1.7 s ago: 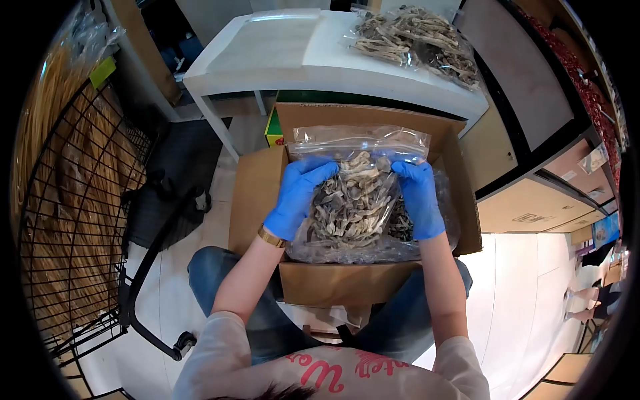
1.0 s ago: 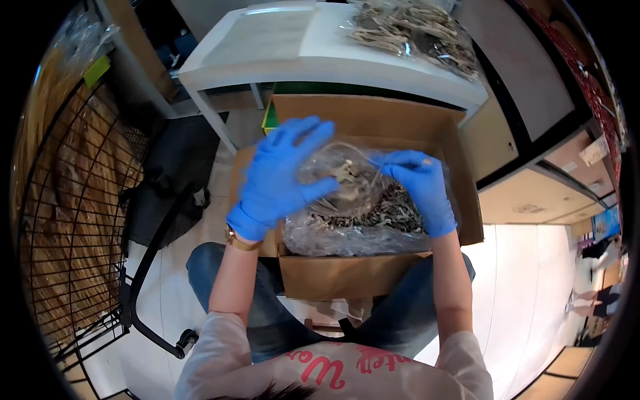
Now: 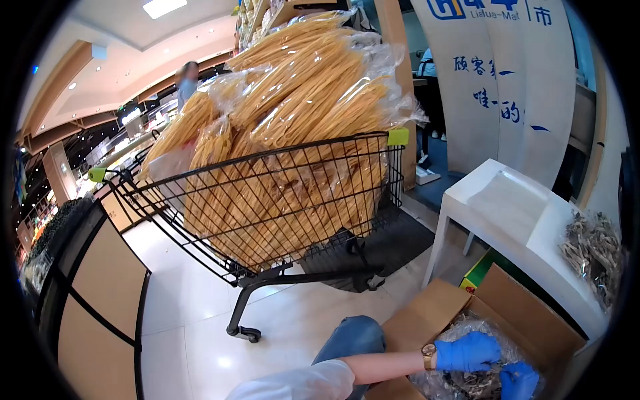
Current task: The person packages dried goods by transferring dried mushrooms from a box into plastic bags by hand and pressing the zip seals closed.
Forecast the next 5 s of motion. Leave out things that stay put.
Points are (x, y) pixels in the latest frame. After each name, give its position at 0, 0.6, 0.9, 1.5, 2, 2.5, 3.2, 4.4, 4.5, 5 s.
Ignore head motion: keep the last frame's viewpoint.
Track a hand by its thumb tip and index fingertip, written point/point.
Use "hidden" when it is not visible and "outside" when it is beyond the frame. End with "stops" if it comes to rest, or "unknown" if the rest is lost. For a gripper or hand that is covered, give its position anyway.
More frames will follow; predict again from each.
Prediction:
clear zip bag full of dried mushrooms: (481, 376) (477, 387) (477, 384) (484, 376) (483, 380) (477, 375) (480, 376) (488, 389) (486, 388) (482, 376)
left hand: (484, 366)/(486, 362) (483, 377)/(483, 372) (483, 369)/(484, 365) (484, 362)/(485, 358) (482, 367)/(486, 361) (475, 354)/(478, 351) (466, 343)/(470, 340) (477, 353)/(480, 347) (476, 357)/(480, 351) (463, 330)/(462, 328)
right hand: (505, 373)/(507, 369) (496, 378)/(500, 379) (490, 379)/(494, 378) (499, 377)/(500, 378) (492, 376)/(492, 374) (495, 377)/(496, 376) (503, 381)/(504, 379) (515, 384)/(516, 382) (513, 382)/(515, 381) (509, 384)/(511, 381)

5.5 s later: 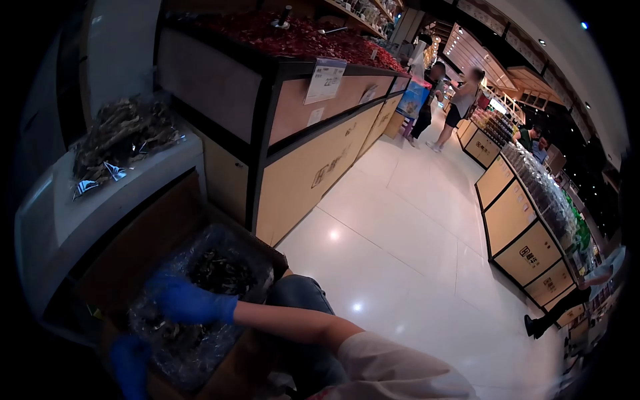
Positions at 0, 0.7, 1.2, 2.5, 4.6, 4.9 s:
clear zip bag full of dried mushrooms: (170, 332) (180, 329) (194, 325) (198, 265) hidden hidden
left hand: (148, 351)/(140, 345) (150, 347)/(146, 345) (170, 341)/(164, 337) (172, 324)/(149, 298) (156, 335)/(139, 314) (198, 363)/(187, 347)
right hand: (170, 317)/(163, 311) (193, 298)/(189, 292) (183, 333)/(182, 329) (147, 220)/(153, 203) (177, 255)/(163, 250) (207, 313)/(195, 309)

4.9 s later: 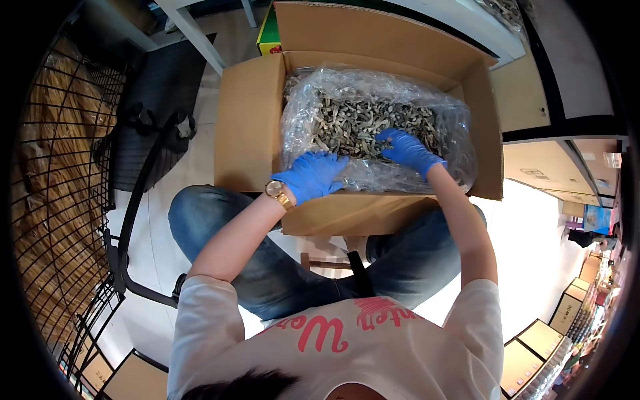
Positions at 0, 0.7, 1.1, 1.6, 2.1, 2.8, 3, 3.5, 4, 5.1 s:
clear plastic zip bag: outside outside outside (399, 50) (385, 132) (412, 172) (414, 172) (377, 155) (384, 150) (363, 152)
left hand: (338, 182)/(345, 160) outside outside (411, 101)/(421, 96) (390, 108)/(362, 47) (386, 179)/(370, 141) (381, 172)/(375, 160) (399, 166)/(399, 162) (402, 183)/(391, 185) (392, 176)/(385, 177)
right hand: (384, 152)/(377, 138) (379, 126)/(396, 137) (383, 124)/(399, 132) (457, 74)/(424, 59) (445, 145)/(432, 136) (458, 185)/(453, 185) (456, 173)/(449, 166) (400, 172)/(401, 157) (403, 175)/(397, 170) (394, 203)/(386, 198)

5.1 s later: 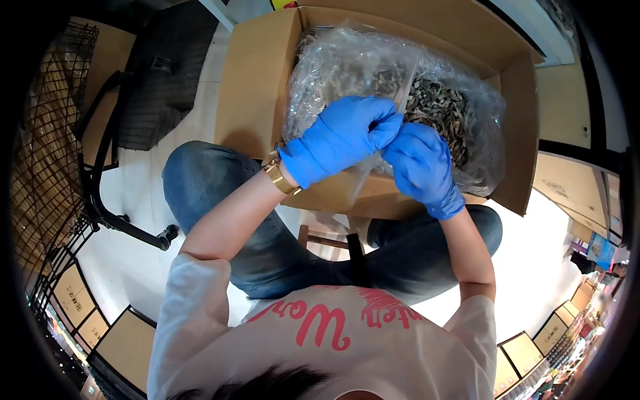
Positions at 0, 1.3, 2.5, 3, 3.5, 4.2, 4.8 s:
clear plastic zip bag: (358, 95) (379, 133) (368, 78) (357, 80) (370, 69) (378, 77) (384, 80)
left hand: (389, 123)/(380, 124) (401, 251)/(414, 251) (319, 80)/(319, 42) (304, 84)/(311, 41) (299, 74)/(309, 51) (306, 89)/(316, 56) (313, 102)/(333, 61)
right hand: (389, 160)/(378, 149) (370, 129)/(359, 86) (428, 111)/(446, 88) (412, 115)/(437, 90) (414, 102)/(425, 88) (401, 115)/(415, 96) (396, 108)/(406, 94)

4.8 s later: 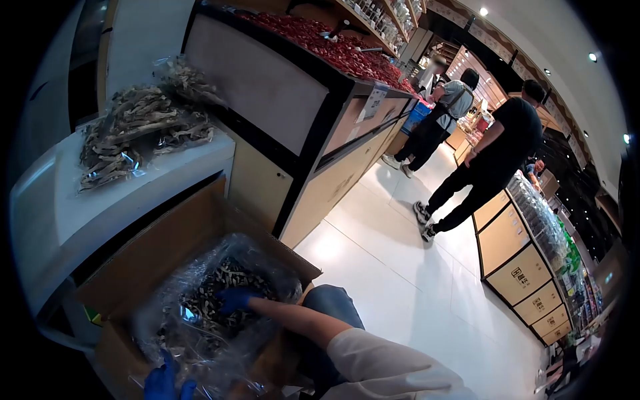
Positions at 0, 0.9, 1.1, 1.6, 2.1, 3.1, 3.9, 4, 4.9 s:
clear plastic zip bag: (195, 345) (187, 355) (180, 358) (168, 360) (176, 357) (175, 336) (191, 340) (188, 340) (196, 356)
handful of dried mushrooms: hidden (226, 298) (223, 301) (245, 280) (185, 258) (140, 311) (180, 330) (180, 340) hidden
left hand: (192, 387)/(173, 363) (168, 385)/(143, 355) (168, 379)/(152, 358) (168, 369)/(150, 349) (173, 360)/(156, 343) (168, 346)/(159, 331) (182, 345)/(167, 327) (182, 345)/(167, 327) (194, 375)/(182, 357)
right hand: (222, 313)/(216, 296) (224, 299)/(224, 296) (221, 301)/(214, 293) (244, 264)/(235, 243) (184, 236)/(172, 201) (154, 322)/(125, 297) (184, 329)/(164, 327) (182, 333)/(163, 335) (165, 275)/(157, 267)

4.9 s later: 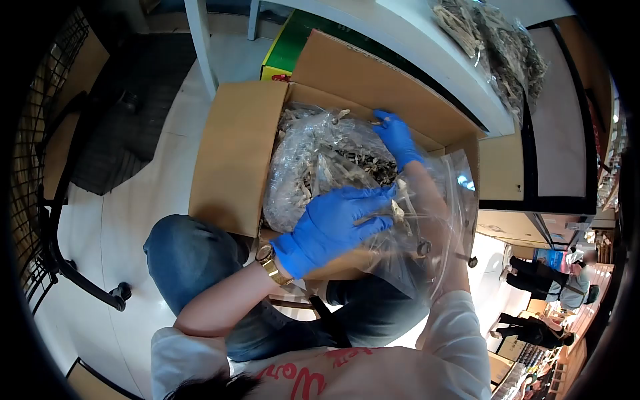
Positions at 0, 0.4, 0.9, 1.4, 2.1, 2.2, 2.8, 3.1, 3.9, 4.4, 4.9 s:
clear plastic zip bag: (415, 220) (413, 213) (415, 216) (375, 142) (381, 150) (382, 150) (376, 153) (376, 148) (377, 164) (359, 177) (365, 181)
handful of dried mushrooms: hidden hidden hidden hidden hidden hidden hidden hidden (392, 182) (447, 188) (442, 182)
left hand: (382, 226)/(389, 203) (386, 222)/(394, 190) (382, 218)/(392, 187) (323, 130)/(322, 107) (335, 140)/(328, 112) (335, 140)/(328, 109) (333, 136)/(328, 111) (331, 140)/(322, 105) (339, 151)/(335, 116) (352, 178)/(363, 150) (362, 179)/(365, 159)
right hand: (377, 126)/(378, 114) (372, 107)/(372, 103) (354, 126)/(353, 115) (319, 203)/(322, 192) (299, 198)/(305, 181) (299, 202)/(304, 188) (309, 203)/(314, 193) (318, 211)/(322, 200) (385, 185)/(393, 165) (451, 199)/(463, 186) (451, 192)/(453, 171)

